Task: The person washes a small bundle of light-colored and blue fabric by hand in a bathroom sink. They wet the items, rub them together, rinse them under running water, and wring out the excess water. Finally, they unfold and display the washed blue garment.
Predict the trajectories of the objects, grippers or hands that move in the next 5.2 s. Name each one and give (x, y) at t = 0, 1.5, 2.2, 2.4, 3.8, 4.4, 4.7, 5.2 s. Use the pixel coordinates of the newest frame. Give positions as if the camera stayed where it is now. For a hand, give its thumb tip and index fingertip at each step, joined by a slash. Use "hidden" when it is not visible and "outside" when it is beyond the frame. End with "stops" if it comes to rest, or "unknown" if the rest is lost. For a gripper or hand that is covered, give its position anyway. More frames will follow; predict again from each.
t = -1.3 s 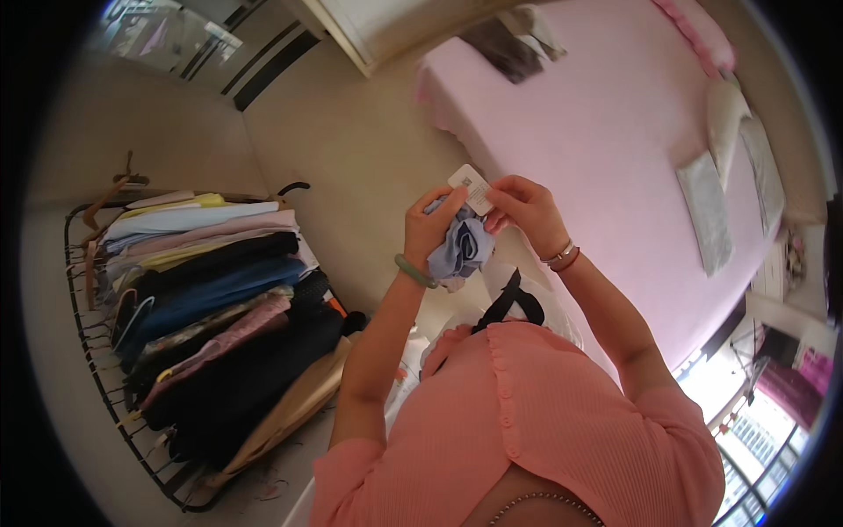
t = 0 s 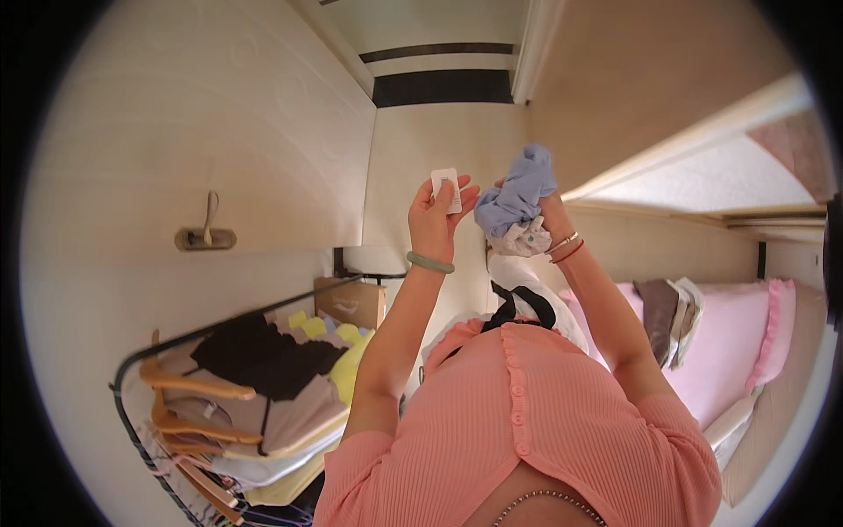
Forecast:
light blue garment: (518, 192) outside outside outside (164, 28) (119, 80) (115, 100) (117, 97)
white patterned garment: (522, 237) outside outside outside (171, 20) (126, 73) (120, 97) (118, 103)
small white clothing tag: (447, 190) outside outside outside (156, 34) hidden hidden hidden
left hand: (447, 182)/(451, 175) outside outside outside (148, 39)/(150, 40) (102, 87)/(105, 86) (96, 99)/(95, 103) (100, 94)/(101, 96)
right hand: (521, 179)/(507, 176) outside outside outside (152, 34)/(156, 33) (109, 87)/(114, 83) (109, 104)/(107, 109) (114, 96)/(111, 101)

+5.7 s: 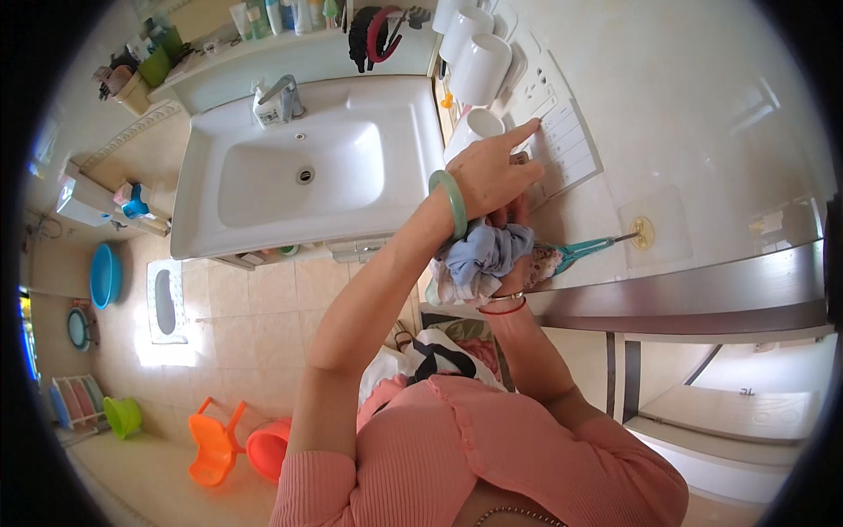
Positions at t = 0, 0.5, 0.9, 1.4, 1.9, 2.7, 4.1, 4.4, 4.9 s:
light blue garment: (487, 253) (456, 262) (246, 275) (192, 230) (197, 204) (199, 194) (226, 139) (226, 144) (227, 150)
white patterned garment: (454, 286) (444, 307) (267, 304) (192, 269) (191, 241) (190, 227) (230, 174) (228, 178) (231, 182)
small white clothing tag: hidden (437, 153) (212, 290) (173, 282) (175, 249) hidden hidden hidden hidden
left hand: (532, 169)/(532, 129) (459, 143)/(457, 130) (196, 286)/(206, 269) (169, 283)/(174, 273) (171, 248)/(175, 244) (152, 207)/(166, 201) (141, 112)/(143, 115) (146, 116)/(151, 117) (147, 233)/(143, 236)
right hand: (526, 195)/(503, 181) (489, 198)/(462, 211) (242, 221)/(243, 250) (184, 245)/(184, 237) (188, 221)/(191, 212) (193, 210)/(197, 197) (237, 151)/(238, 149) (235, 156)/(237, 153) (238, 160)/(237, 160)

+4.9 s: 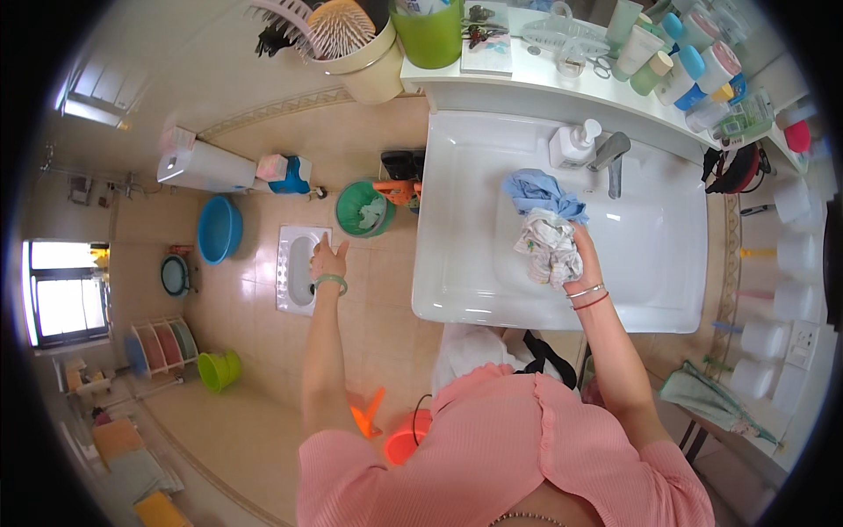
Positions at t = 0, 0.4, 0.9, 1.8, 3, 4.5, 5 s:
light blue garment: (541, 195) (540, 194) (529, 196) (545, 203) (547, 220) (411, 185) (422, 186)
white patterned garment: (549, 246) (548, 245) (535, 246) (547, 255) (543, 268) (439, 241) (448, 243)
left hand: (341, 236)/(332, 237) (404, 79)/(412, 81) (363, 205)/(367, 210) (399, 112)/(415, 123) (332, 108)/(328, 100) (288, 46)/(296, 49) (243, 47)/(262, 48)
right hand: (565, 222)/(559, 218) (566, 223)/(559, 219) (555, 224)/(549, 220) (566, 231)/(560, 227) (568, 240)/(567, 225) (444, 194)/(437, 165) (457, 197)/(449, 170)

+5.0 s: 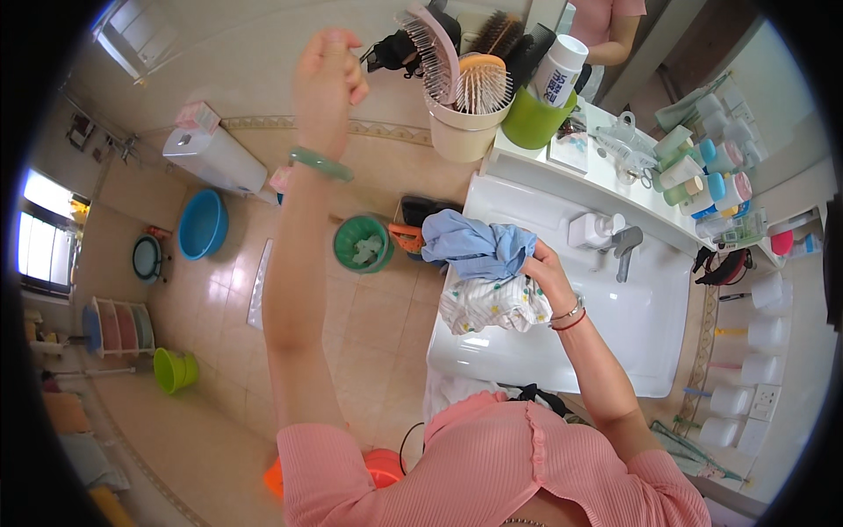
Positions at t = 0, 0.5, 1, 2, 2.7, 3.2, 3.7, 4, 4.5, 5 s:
light blue garment: (477, 244) (485, 256) (505, 274) (547, 269) (564, 319) (575, 329) (575, 330) (580, 316) (590, 289) (577, 272)
white patterned garment: (494, 303) (500, 306) (518, 325) (576, 333) (601, 348) (606, 350) (605, 349) (622, 333) (634, 316) (623, 304)
left hand: (359, 35)/(378, 47) (340, 128)/(345, 136) (331, 192)/(324, 174) (352, 234)/(339, 212) (563, 319)/(558, 325) (566, 326)/(565, 339) (566, 328)/(566, 340) (572, 323)/(573, 326) (503, 374)/(504, 356) (550, 330)/(539, 320)
right hand: (512, 262)/(504, 233) (520, 270)/(509, 248) (549, 275)/(529, 265) (585, 280)/(569, 275) (624, 251)/(606, 249) (633, 249)/(619, 258) (636, 249)/(623, 258) (600, 328)/(599, 315) (605, 320)/(603, 303) (591, 303)/(591, 283)

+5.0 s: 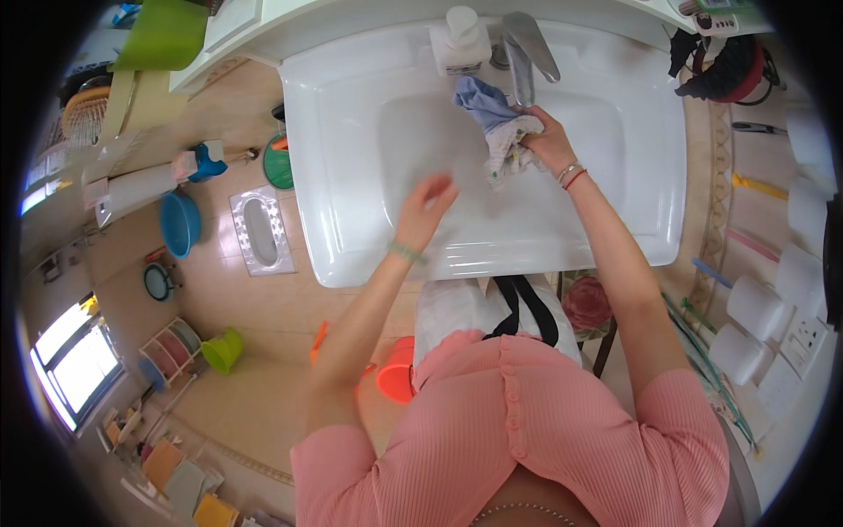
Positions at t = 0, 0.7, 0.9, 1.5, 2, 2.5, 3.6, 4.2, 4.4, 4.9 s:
light blue garment: (482, 101) (504, 130) (507, 137) (488, 128) (502, 135) (518, 143) (504, 135) (509, 162) (510, 170) (502, 178)
left hand: (453, 197)/(443, 184) (488, 159)/(480, 150) (487, 133)/(480, 130) (462, 110)/(481, 112) (506, 143)/(482, 107) (464, 127)/(475, 124) (468, 117)/(485, 126) (504, 135)/(506, 138) (498, 131)/(504, 133) (505, 134)/(503, 139)
right hand: (520, 139)/(512, 111) (532, 123)/(526, 112) (527, 117)/(526, 112) (495, 156)/(515, 114) (526, 124)/(522, 134) (546, 127)/(546, 119) (524, 120)/(524, 116) (487, 123)/(491, 134) (490, 119)/(495, 123) (491, 121)/(499, 124)

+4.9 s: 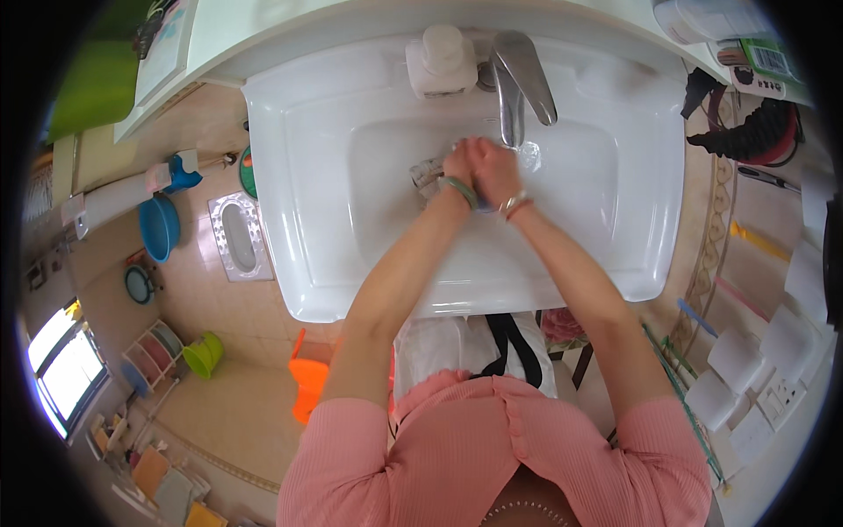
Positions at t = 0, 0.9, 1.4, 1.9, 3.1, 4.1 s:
light blue garment: (483, 206) (477, 209) (501, 192) (477, 160) (453, 173) (441, 199)
white patterned garment: (428, 177) (428, 177) (428, 177) (428, 177) (428, 177) (491, 170)
left hand: (488, 155)/(486, 160) (465, 138)/(481, 144) (471, 149)/(482, 152) (424, 121)/(444, 128) (409, 140)/(422, 148) (437, 153)/(444, 162)
right hand: (473, 145)/(482, 147) (470, 160)/(472, 160) (488, 134)/(491, 145) (519, 157)/(514, 154) (477, 149)/(482, 155) (526, 178)/(530, 164)

